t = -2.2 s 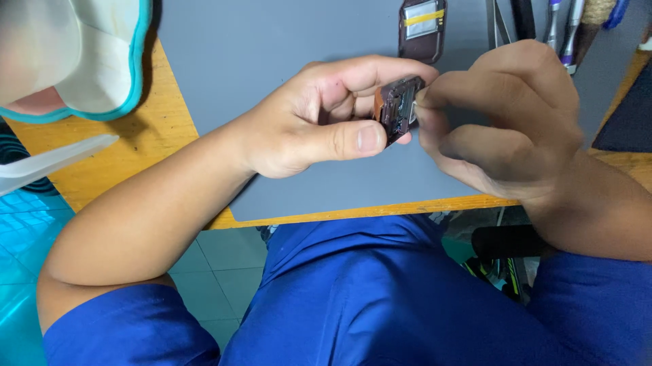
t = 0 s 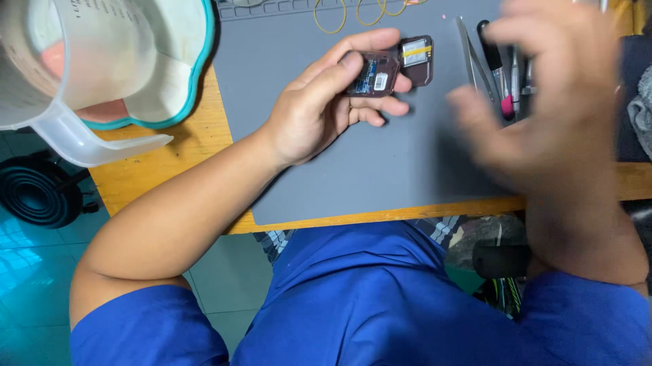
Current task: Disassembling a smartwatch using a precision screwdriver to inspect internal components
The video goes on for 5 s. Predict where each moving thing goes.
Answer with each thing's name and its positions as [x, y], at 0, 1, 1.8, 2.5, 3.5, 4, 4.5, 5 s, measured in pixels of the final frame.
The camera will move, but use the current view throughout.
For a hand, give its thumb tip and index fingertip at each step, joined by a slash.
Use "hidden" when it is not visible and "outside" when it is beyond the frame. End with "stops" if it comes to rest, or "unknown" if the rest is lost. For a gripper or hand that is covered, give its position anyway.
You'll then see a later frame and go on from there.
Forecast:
left hand: [359, 62]/[395, 39] [350, 64]/[381, 32] stops
right hand: [414, 116]/[454, 52] [380, 81]/[390, 70] [384, 84]/[393, 60] [384, 88]/[390, 70] [384, 86]/[391, 62] [384, 85]/[388, 63] [384, 86]/[389, 65] [381, 86]/[387, 69]

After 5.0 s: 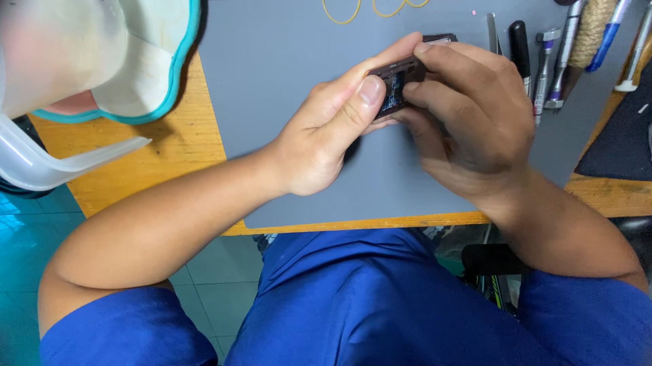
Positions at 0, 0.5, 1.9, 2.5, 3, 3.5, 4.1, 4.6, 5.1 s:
dark purple smartwatch body with exposed circuit board: [395, 87] [399, 87] [397, 92] [395, 94] [394, 96] [396, 97] [396, 98] [395, 103] [393, 98]
left hand: [377, 87]/[410, 39] [377, 81]/[415, 41] [375, 82]/[414, 47] [375, 85]/[410, 49] stops
right hand: [404, 111]/[412, 88] [413, 98]/[419, 86] [400, 113]/[415, 93] [405, 103]/[412, 101] [402, 108]/[414, 102] [406, 117]/[418, 99] [404, 127]/[417, 96] [404, 132]/[412, 107] [403, 132]/[409, 102]

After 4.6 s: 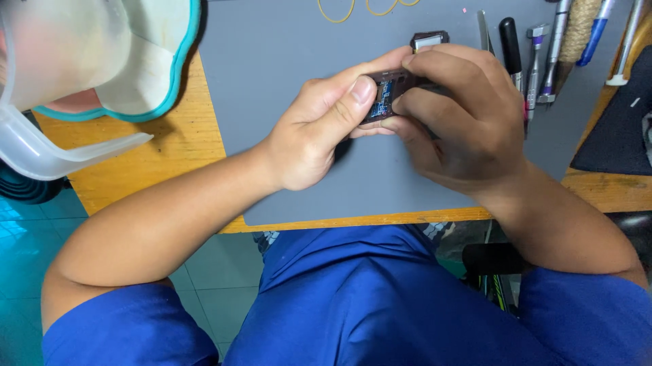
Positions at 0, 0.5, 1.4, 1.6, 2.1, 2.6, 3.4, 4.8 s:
dark purple smartwatch body with exposed circuit board: [387, 97] [385, 92] [385, 89] [384, 92] [384, 89] [384, 89] [385, 87] [387, 83]
left hand: [364, 86]/[401, 53] [364, 79]/[403, 50] [365, 77]/[402, 45] [364, 81]/[398, 48] [361, 80]/[401, 46] [362, 83]/[392, 41] stops
right hand: [395, 123]/[403, 100] [394, 123]/[401, 95] [394, 107]/[406, 91] [395, 119]/[405, 99] [393, 110]/[412, 87] [396, 118]/[404, 90] [400, 113]/[405, 90] [403, 107]/[404, 92]

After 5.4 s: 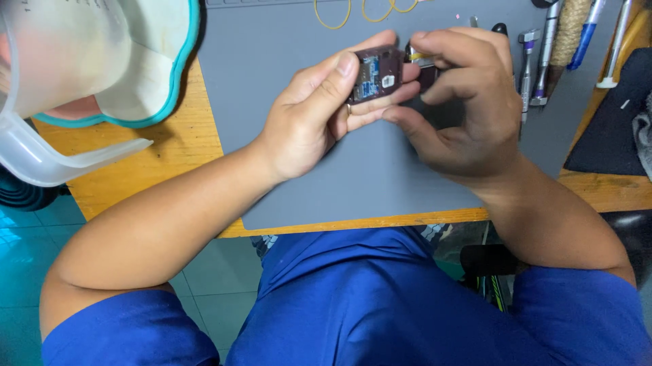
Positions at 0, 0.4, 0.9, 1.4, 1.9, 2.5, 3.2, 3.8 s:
dark purple smartwatch body with exposed circuit board: [373, 75] [360, 67] [367, 68] [382, 81] [379, 84] [378, 87] stops
left hand: [347, 60]/[389, 36] [347, 55]/[387, 36] [340, 43]/[393, 28] [360, 70]/[399, 40] [356, 75]/[399, 47] [357, 78]/[399, 54] [357, 70]/[407, 59] [360, 72]/[409, 57]
right hand: [397, 107]/[431, 94] [423, 136]/[444, 132] [385, 177]/[423, 108] [384, 98]/[397, 82] [385, 106]/[397, 85] [382, 104]/[396, 89] [386, 111]/[394, 93] [388, 108]/[393, 98]

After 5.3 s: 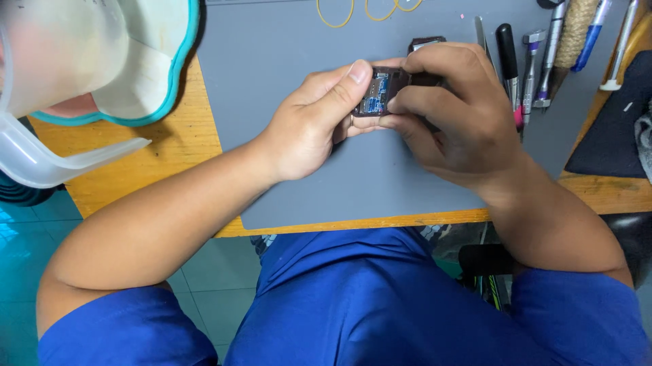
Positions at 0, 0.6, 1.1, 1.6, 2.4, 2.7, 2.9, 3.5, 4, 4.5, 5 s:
dark purple smartwatch body with exposed circuit board: [381, 93] [380, 98] [379, 99] [380, 102] [382, 106] [409, 101] [409, 109] [412, 111] [411, 111] [409, 113] [411, 118]
left hand: [362, 72]/[411, 66] [362, 72]/[413, 70] [363, 72]/[412, 73] [365, 76]/[413, 75] [368, 79]/[385, 116] [396, 137]/[419, 48] [396, 144]/[425, 64] [396, 145]/[427, 67] [395, 146]/[424, 69] [395, 144]/[426, 71] [397, 149]/[433, 79]
right hand: [388, 121]/[396, 104] [386, 126]/[400, 102] [384, 124]/[391, 108] [387, 121]/[396, 113] [377, 127]/[393, 122] [408, 133]/[426, 115] [414, 140]/[427, 125] [406, 139]/[432, 127] [419, 142]/[423, 133] [409, 152]/[429, 133] [402, 151]/[424, 146]

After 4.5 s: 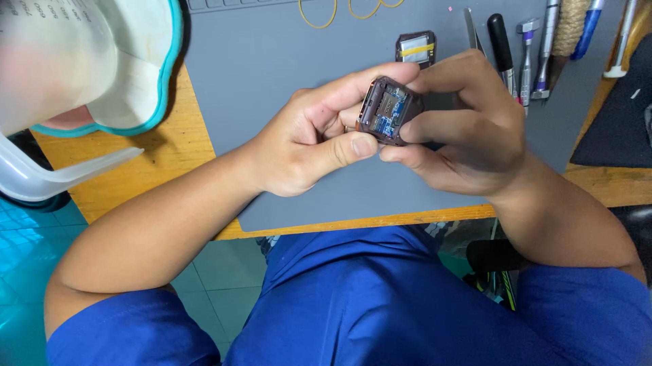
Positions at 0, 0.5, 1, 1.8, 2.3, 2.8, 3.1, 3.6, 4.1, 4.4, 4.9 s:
left hand: [372, 144]/[406, 67] [376, 149]/[413, 75] [373, 146]/[413, 76] [372, 148]/[414, 79] [373, 151]/[416, 81] [374, 148]/[417, 81] [372, 145]/[408, 66] [373, 142]/[401, 64] [372, 146]/[404, 67] [371, 143]/[401, 59] [376, 141]/[399, 59]
right hand: [392, 151]/[411, 131] [386, 150]/[408, 144] [384, 157]/[407, 143] [390, 159]/[408, 143] [392, 165]/[409, 146] [389, 170]/[422, 139] [394, 146]/[409, 126] [393, 141]/[404, 120] [391, 146]/[416, 126] [394, 140]/[412, 117] [403, 140]/[411, 122]

